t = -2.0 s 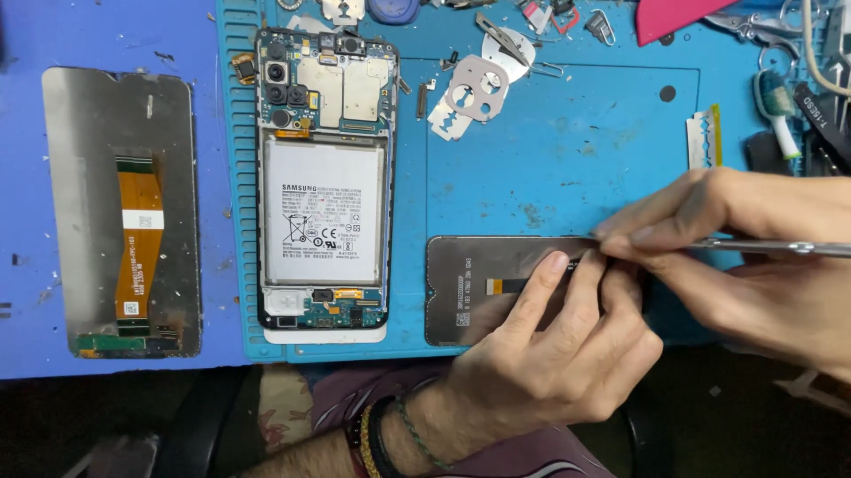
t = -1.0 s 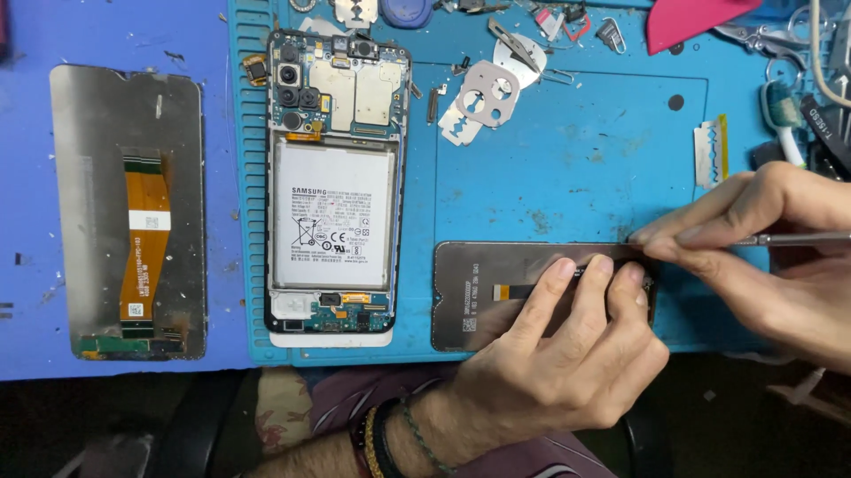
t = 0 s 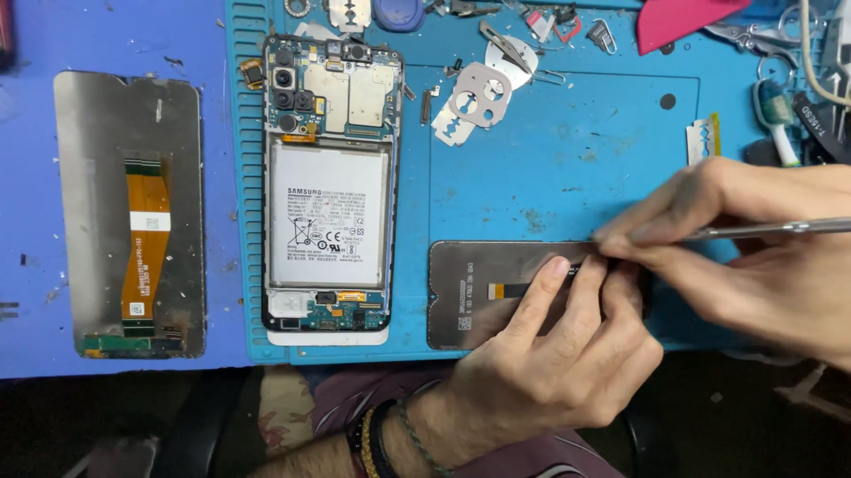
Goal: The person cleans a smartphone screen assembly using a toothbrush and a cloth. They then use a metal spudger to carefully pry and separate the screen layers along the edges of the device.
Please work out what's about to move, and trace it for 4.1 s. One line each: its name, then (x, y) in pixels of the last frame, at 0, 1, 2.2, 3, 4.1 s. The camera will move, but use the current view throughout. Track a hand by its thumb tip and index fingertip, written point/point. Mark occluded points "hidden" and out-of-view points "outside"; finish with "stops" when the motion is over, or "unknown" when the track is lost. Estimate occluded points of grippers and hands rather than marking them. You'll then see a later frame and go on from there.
slim metal spudger: (739, 231) (738, 237) (723, 235) (741, 238) (759, 237)
right hand: (638, 258)/(672, 253) (636, 260)/(668, 261) (620, 259)/(646, 253) (638, 264)/(673, 253) (650, 256)/(692, 253)

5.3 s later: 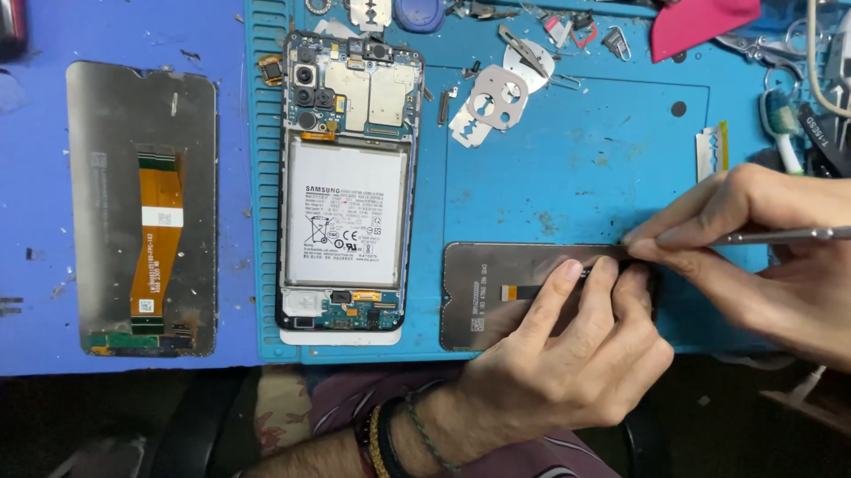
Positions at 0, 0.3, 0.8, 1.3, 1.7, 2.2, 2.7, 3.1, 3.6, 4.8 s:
slim metal spudger: (763, 236) (793, 243) (788, 250) (786, 253) (819, 255) (820, 262) (791, 263) (781, 251) (826, 282) (736, 239)
left hand: (644, 308)/(639, 303) (640, 302)/(643, 299) (641, 302)/(641, 303) (640, 302)/(642, 302) (638, 300)/(641, 305) (640, 301)/(639, 305) (641, 303)/(638, 306) (648, 316)/(643, 309) (638, 301)/(647, 296) (565, 317)/(585, 293)
right hand: (656, 262)/(690, 256) (675, 266)/(707, 263) (675, 270)/(711, 268) (675, 269)/(712, 271) (701, 270)/(745, 272) (694, 267)/(747, 274) (675, 271)/(718, 274) (665, 271)/(699, 267) (719, 266)/(756, 261) (645, 255)/(673, 224)

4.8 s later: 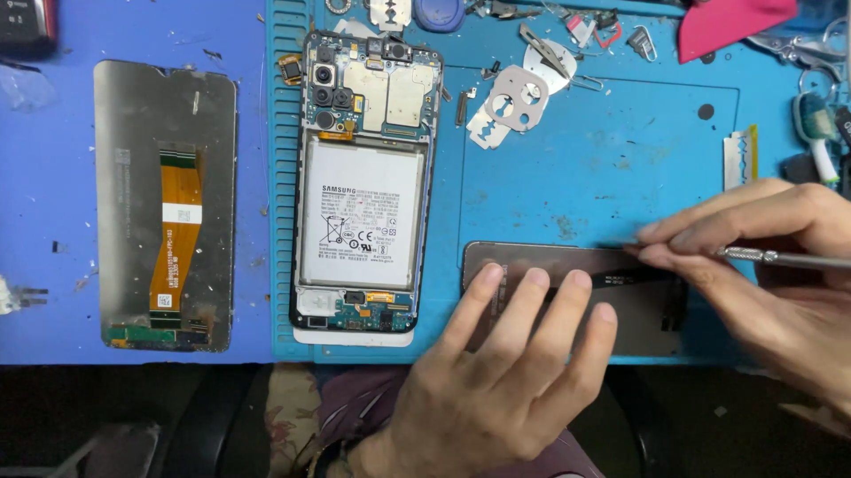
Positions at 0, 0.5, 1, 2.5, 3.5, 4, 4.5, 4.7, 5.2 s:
phone screen assembly with black flex cable: (573, 300) (562, 293) (558, 298) (557, 304) stops
slim metal spudger: (769, 256) (733, 278) (716, 272) (718, 274) (710, 269) (695, 272) (691, 258) (700, 253) (707, 249)
left hand: (584, 329)/(607, 306) (579, 294)/(576, 300) (580, 306)/(573, 306) (578, 310)/(573, 308) (578, 313)/(572, 310) (578, 312)/(570, 312) (580, 314)/(572, 312) (580, 313)/(574, 307) (578, 309)/(577, 302)
right hand: (668, 268)/(701, 238) (635, 276)/(670, 259) (621, 276)/(653, 270) (620, 285)/(653, 275) (619, 279)/(654, 270) (603, 283)/(635, 281) (601, 277)/(636, 277) (604, 269)/(640, 269) (608, 272)/(645, 272)

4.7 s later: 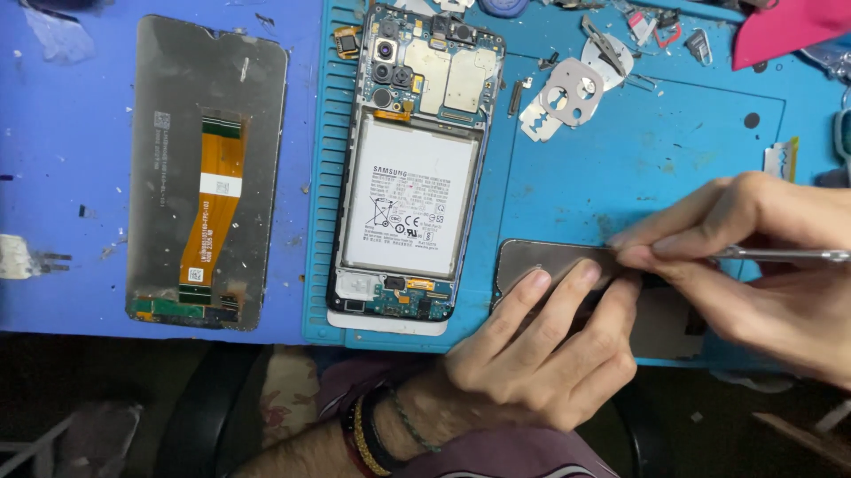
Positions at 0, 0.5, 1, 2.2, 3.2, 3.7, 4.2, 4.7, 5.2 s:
slim metal spudger: (755, 254) (764, 251) (762, 264) (777, 260) (729, 262) (731, 248) (745, 258) (729, 255) (717, 245)
left hand: (626, 310)/(619, 303) (624, 305)/(623, 298) (624, 307)/(619, 302) (623, 307)/(624, 299) (624, 321)/(611, 322) (623, 324)/(613, 320) (621, 319)/(614, 314) (619, 324)/(612, 315) (620, 331)/(611, 321)
right hand: (646, 266)/(689, 267) (652, 269)/(695, 270) (647, 272)/(692, 273) (657, 272)/(697, 274) (621, 274)/(663, 276) (621, 267)/(653, 273) (639, 273)/(671, 275) (624, 272)/(656, 276) (610, 266)/(647, 271)

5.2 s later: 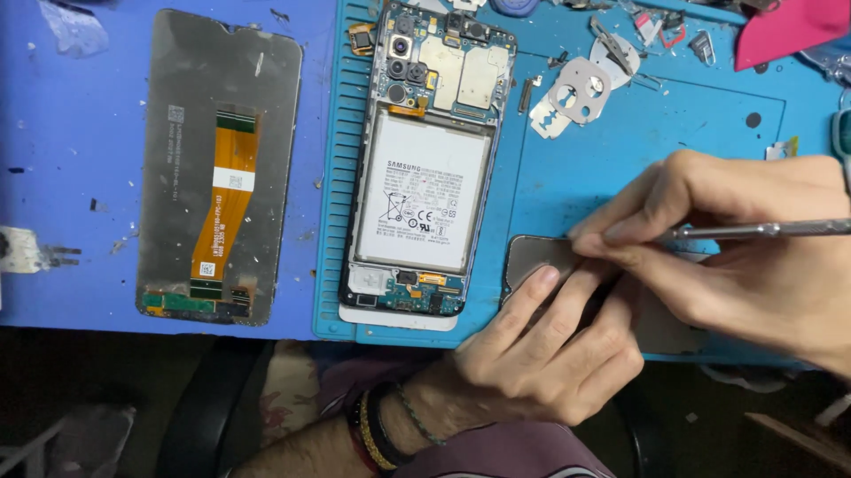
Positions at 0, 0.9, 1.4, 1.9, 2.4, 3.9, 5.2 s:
phone screen assembly with black flex cable: (609, 296) (614, 298) (628, 296) (664, 286) stops
slim metal spudger: (723, 231) (732, 241) (793, 253) (791, 248) (789, 250) (747, 239) (748, 241)
left hand: (632, 316)/(622, 307) (634, 318)/(626, 311) (645, 320)/(650, 307) (665, 331)/(689, 289) (656, 315)/(654, 304) (646, 319)/(640, 313) (643, 316)/(641, 315)
right hand: (619, 256)/(656, 258) (611, 258)/(651, 261) (697, 265)/(740, 266) (686, 255)/(732, 252) (690, 267)/(713, 257) (647, 256)/(672, 253) (647, 255)/(675, 253)

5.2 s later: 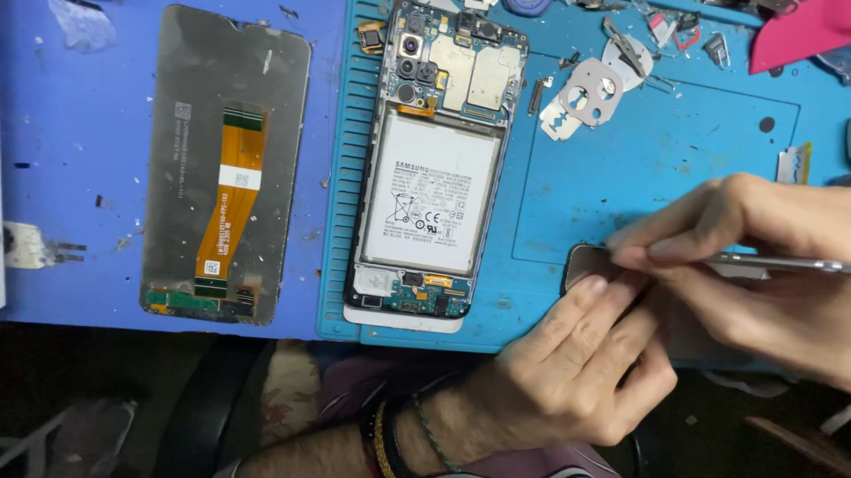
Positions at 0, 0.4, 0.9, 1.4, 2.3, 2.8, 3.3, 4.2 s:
slim metal spudger: (753, 262) (742, 272) (740, 268) (736, 268) (759, 259) (765, 261) (760, 276) (810, 282)
left hand: (644, 331)/(643, 330) (646, 331)/(643, 328) (645, 333)/(641, 330) (643, 334)/(642, 331) (645, 335)/(641, 334) (645, 333)/(642, 333) (644, 336)/(647, 330) (668, 327)/(664, 325)
right hand: (650, 271)/(679, 271) (641, 273)/(675, 274) (641, 275)/(671, 273) (628, 277)/(661, 276) (655, 273)/(692, 273) (650, 275)/(690, 273) (637, 273)/(685, 276) (700, 279)/(756, 287)

